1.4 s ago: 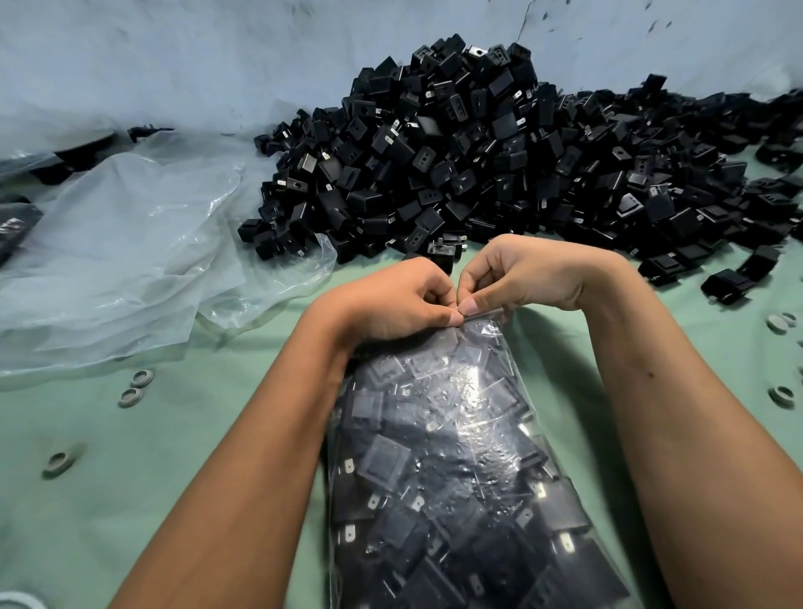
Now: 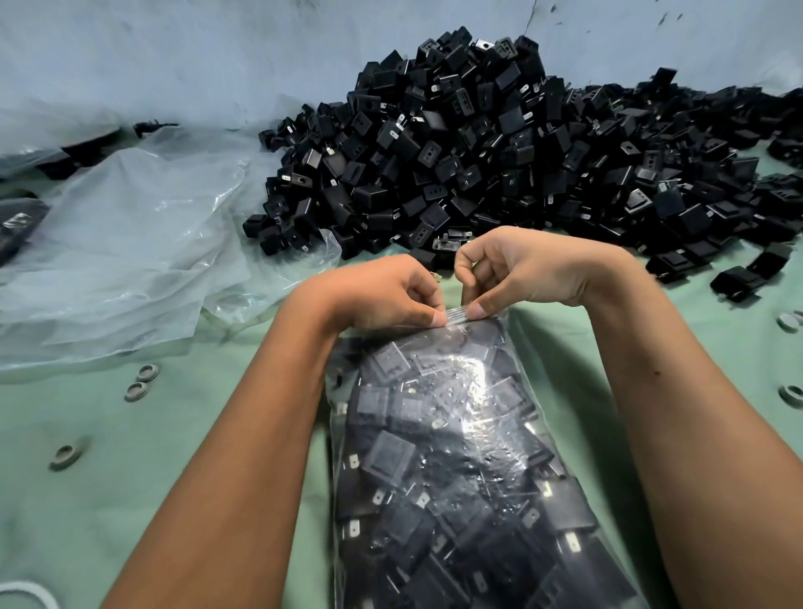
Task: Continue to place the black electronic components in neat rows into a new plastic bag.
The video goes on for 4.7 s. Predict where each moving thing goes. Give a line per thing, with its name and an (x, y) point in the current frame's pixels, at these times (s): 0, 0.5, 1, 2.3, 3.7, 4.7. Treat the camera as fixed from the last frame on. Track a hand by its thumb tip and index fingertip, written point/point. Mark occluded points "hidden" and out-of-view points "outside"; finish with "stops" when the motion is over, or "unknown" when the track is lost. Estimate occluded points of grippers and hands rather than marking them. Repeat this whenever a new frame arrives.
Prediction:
left hand: (445, 323)/(437, 328) (432, 322)/(422, 330) (427, 325)/(412, 337) (425, 321)/(416, 329) (400, 319)/(382, 328) (383, 315)/(375, 320)
right hand: (470, 318)/(474, 292) (457, 321)/(465, 293) (443, 322)/(440, 303) (438, 319)/(443, 320) (401, 320)/(406, 325) (393, 312)/(398, 319)

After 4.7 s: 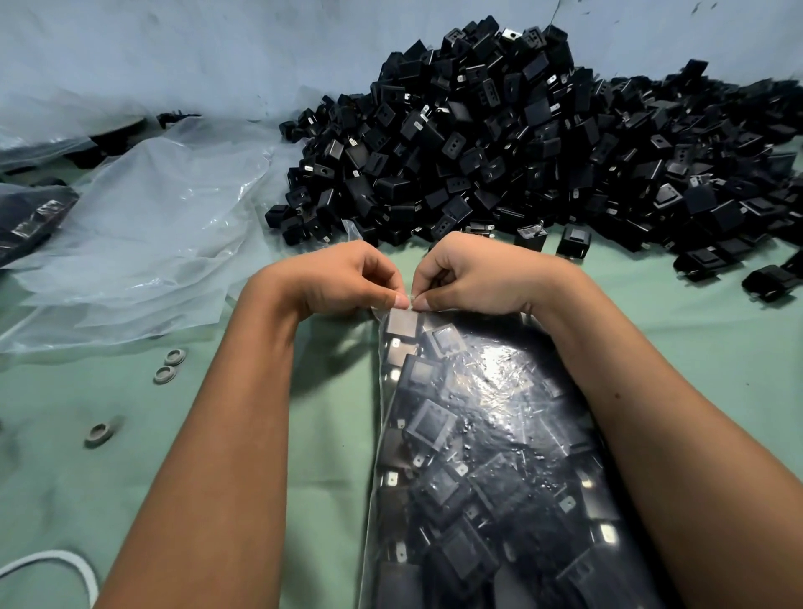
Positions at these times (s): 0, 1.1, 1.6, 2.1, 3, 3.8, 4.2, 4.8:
clear zip bag filled with black chargers: (489, 462) (484, 461) (481, 458) (475, 456) (480, 452) (494, 430) (496, 421) (507, 404)
left hand: (405, 307)/(397, 311) (397, 315)/(392, 320) (418, 311)/(416, 317) (446, 307)/(441, 317) (478, 298)/(468, 310) (401, 293)/(383, 308) (386, 283)/(358, 301) (348, 283)/(358, 304)
right hand: (415, 303)/(419, 311) (438, 305)/(447, 312) (454, 301)/(467, 312) (476, 296)/(490, 306) (487, 292)/(502, 298) (508, 267)/(520, 279) (513, 263)/(527, 278) (532, 257)/(564, 308)

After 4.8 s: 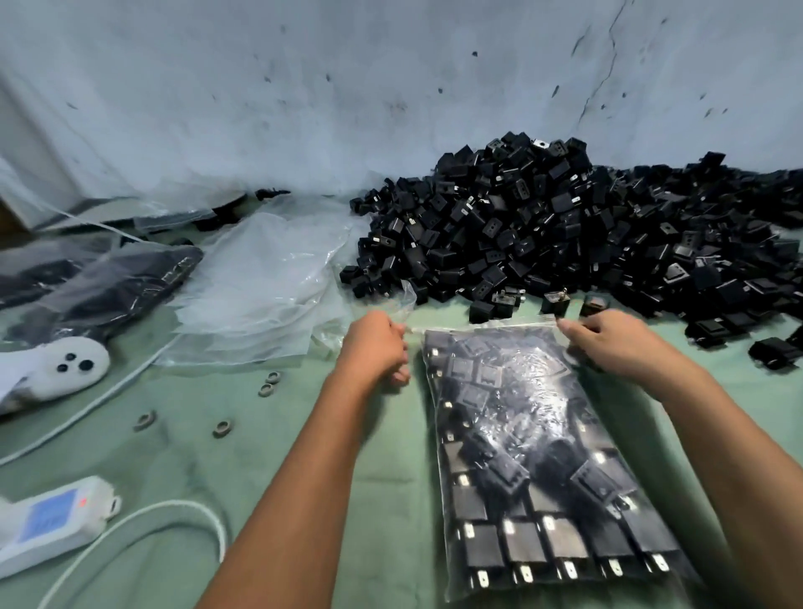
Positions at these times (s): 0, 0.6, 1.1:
clear zip bag filled with black chargers: (529, 439) (380, 351) (19, 240)
left hand: (399, 330)/(406, 347) (330, 286)/(313, 314) (61, 257)/(32, 243)
right hand: (551, 317)/(580, 360) (358, 330)/(400, 303) (74, 254)/(112, 261)

